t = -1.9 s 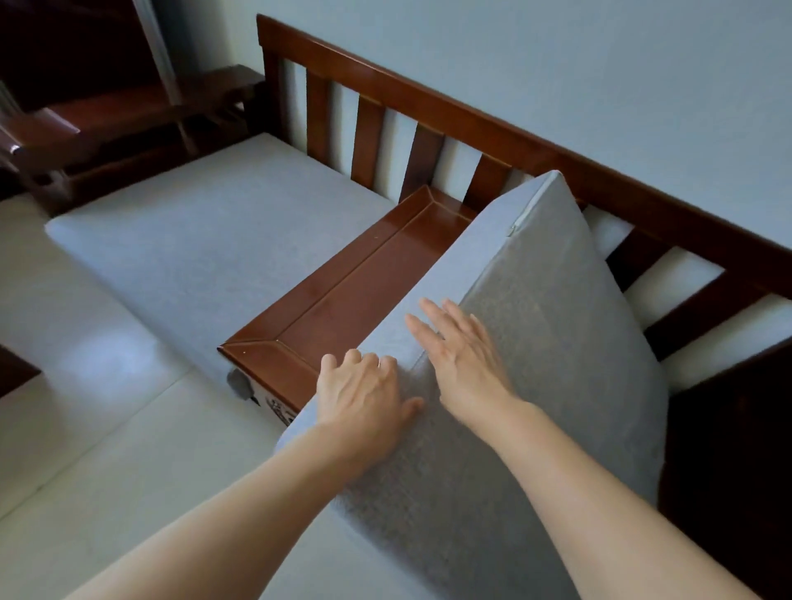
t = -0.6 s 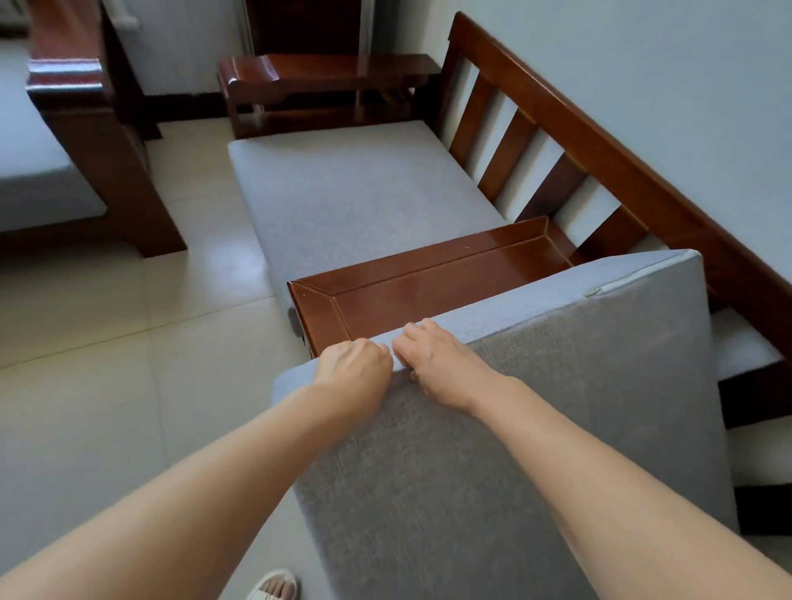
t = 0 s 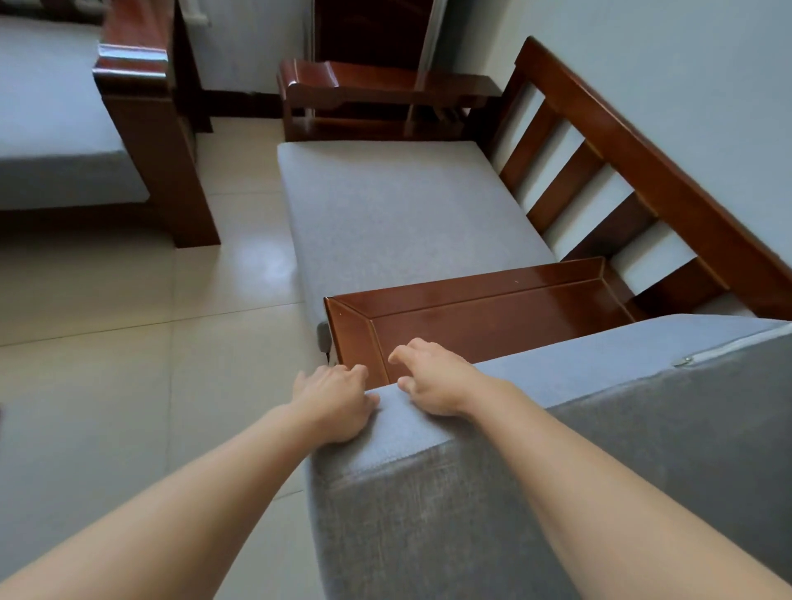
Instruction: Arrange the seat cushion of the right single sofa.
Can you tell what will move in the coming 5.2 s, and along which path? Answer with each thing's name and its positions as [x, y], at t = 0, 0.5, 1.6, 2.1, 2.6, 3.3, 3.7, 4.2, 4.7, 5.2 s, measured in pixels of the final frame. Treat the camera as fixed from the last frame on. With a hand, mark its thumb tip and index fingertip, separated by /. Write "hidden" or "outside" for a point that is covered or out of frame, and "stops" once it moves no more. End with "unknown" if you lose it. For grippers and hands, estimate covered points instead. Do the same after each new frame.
grey fabric seat cushion: [582, 495] [570, 491] outside hidden hidden hidden hidden hidden hidden hidden
left hand: [379, 388]/[361, 379] [373, 385]/[357, 396] outside unknown
right hand: [397, 374]/[389, 355] [371, 385]/[390, 390] outside outside unknown

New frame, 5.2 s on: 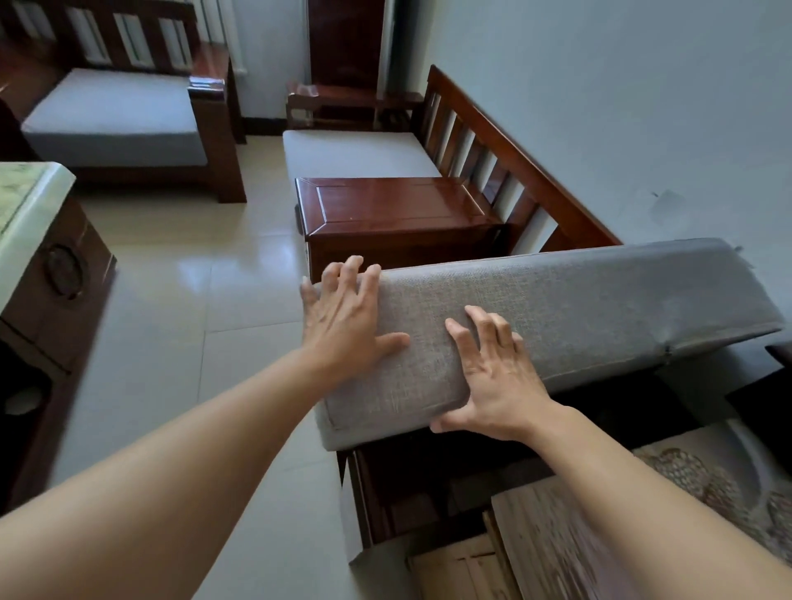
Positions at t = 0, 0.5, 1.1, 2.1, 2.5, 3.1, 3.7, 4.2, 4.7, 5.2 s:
grey fabric seat cushion: [532, 328] [540, 347] [475, 347] [453, 340] [453, 323] [449, 333] [446, 346] [446, 346] [446, 346] [470, 330]
left hand: [411, 333]/[379, 263] [438, 368]/[402, 296] [376, 440]/[379, 372] [342, 408]/[356, 349] [356, 376]/[371, 333] [372, 386]/[376, 354] [327, 350]/[357, 325] [394, 324]/[432, 310] [450, 319]/[483, 314] [513, 344]/[534, 335]
right hand: [428, 422]/[449, 312] [430, 436]/[436, 319] [433, 459]/[438, 377] [387, 415]/[380, 346] [399, 384]/[391, 333] [400, 372]/[404, 343] [369, 355]/[392, 327] [428, 348]/[462, 330] [469, 333]/[507, 325] [516, 336]/[544, 340]

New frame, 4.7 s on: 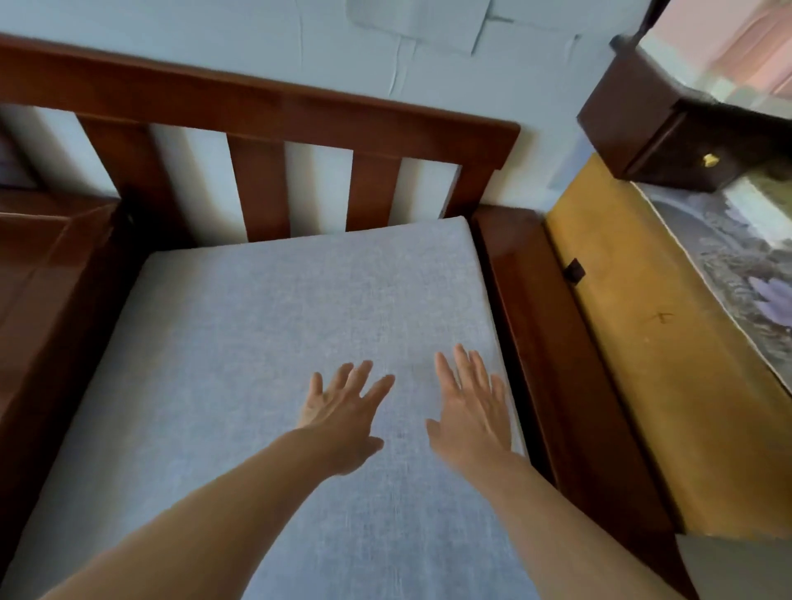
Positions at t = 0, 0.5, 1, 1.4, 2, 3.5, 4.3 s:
grey fabric seat cushion: [303, 390] [312, 360] [320, 350] [331, 365] [356, 354] [339, 364] [304, 368]
left hand: [385, 429]/[393, 363] [417, 330]/[417, 296] [415, 325]/[414, 291] [449, 360]/[464, 325] [487, 344]/[502, 323] [435, 354]/[454, 324] [372, 352]/[376, 322]
right hand: [426, 406]/[443, 339] [421, 322]/[429, 287] [416, 309]/[424, 278] [468, 372]/[494, 327] [455, 368]/[503, 334] [430, 380]/[460, 350] [413, 357]/[434, 335]

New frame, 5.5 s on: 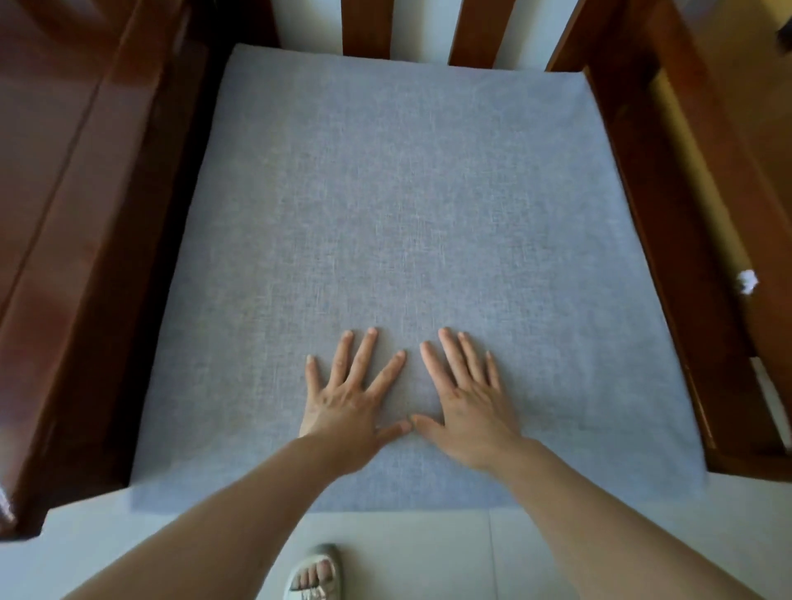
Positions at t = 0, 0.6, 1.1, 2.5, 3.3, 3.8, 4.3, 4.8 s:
left hand: [416, 418]/[402, 343] [373, 467]/[424, 399] [390, 479]/[429, 394] [521, 448]/[588, 390] [498, 518]/[504, 408] [477, 532]/[471, 365] outside/[241, 150] unknown
right hand: [405, 411]/[427, 334] [473, 457]/[441, 396] [475, 470]/[446, 397] [595, 450]/[599, 394] [627, 509]/[634, 416] [660, 520]/[668, 386] unknown

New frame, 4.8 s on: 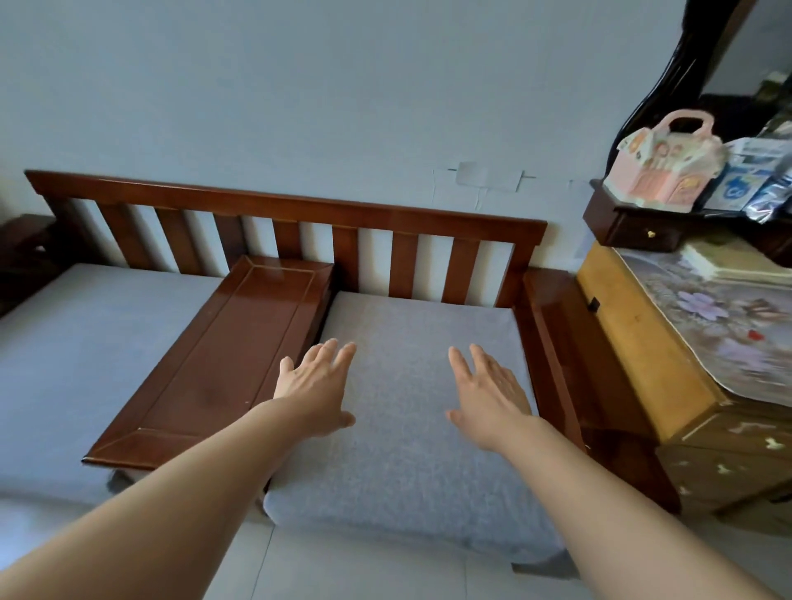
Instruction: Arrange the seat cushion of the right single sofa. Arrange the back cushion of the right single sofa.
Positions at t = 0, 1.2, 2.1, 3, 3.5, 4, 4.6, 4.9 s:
grey fabric seat cushion: [87, 365] [87, 365] [87, 365] [87, 365] [93, 368] [89, 367] [88, 369] [73, 385]
left hand: [357, 415]/[353, 333] outside outside outside/[9, 423] [19, 475]/[31, 447] [3, 463]/[2, 471] outside outside
right hand: [446, 400]/[453, 338] [51, 418]/[69, 349] outside [15, 466]/[37, 421] [48, 463]/[59, 451] [34, 473]/[37, 479] [19, 474]/[25, 474] outside

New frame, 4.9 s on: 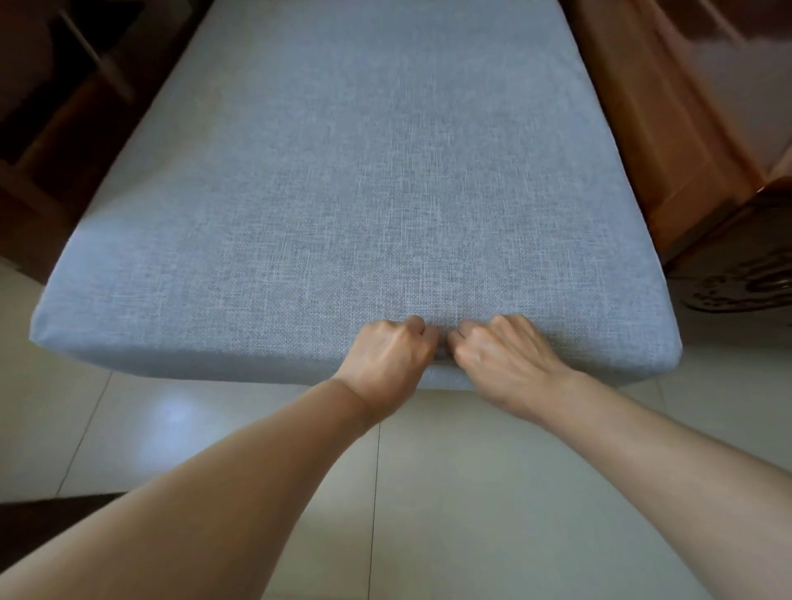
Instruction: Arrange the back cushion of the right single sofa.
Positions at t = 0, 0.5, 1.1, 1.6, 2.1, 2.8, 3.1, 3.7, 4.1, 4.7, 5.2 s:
grey fabric seat cushion: [371, 155] [369, 204] [367, 145] stops
left hand: [386, 366]/[408, 363] [365, 481]/[404, 461] [365, 197]/[358, 123] [244, 58]/[240, 14] outside outside outside [499, 39]/outside [463, 87]/[455, 52] [245, 88]/[227, 54] [163, 184]/[137, 148]
right hand: [466, 338]/[451, 336] [494, 454]/[486, 462] [449, 205]/[403, 153] [262, 55]/[267, 6] outside outside outside [553, 10]/outside [498, 73]/[520, 45] [277, 86]/[310, 54] [215, 169]/[228, 131]

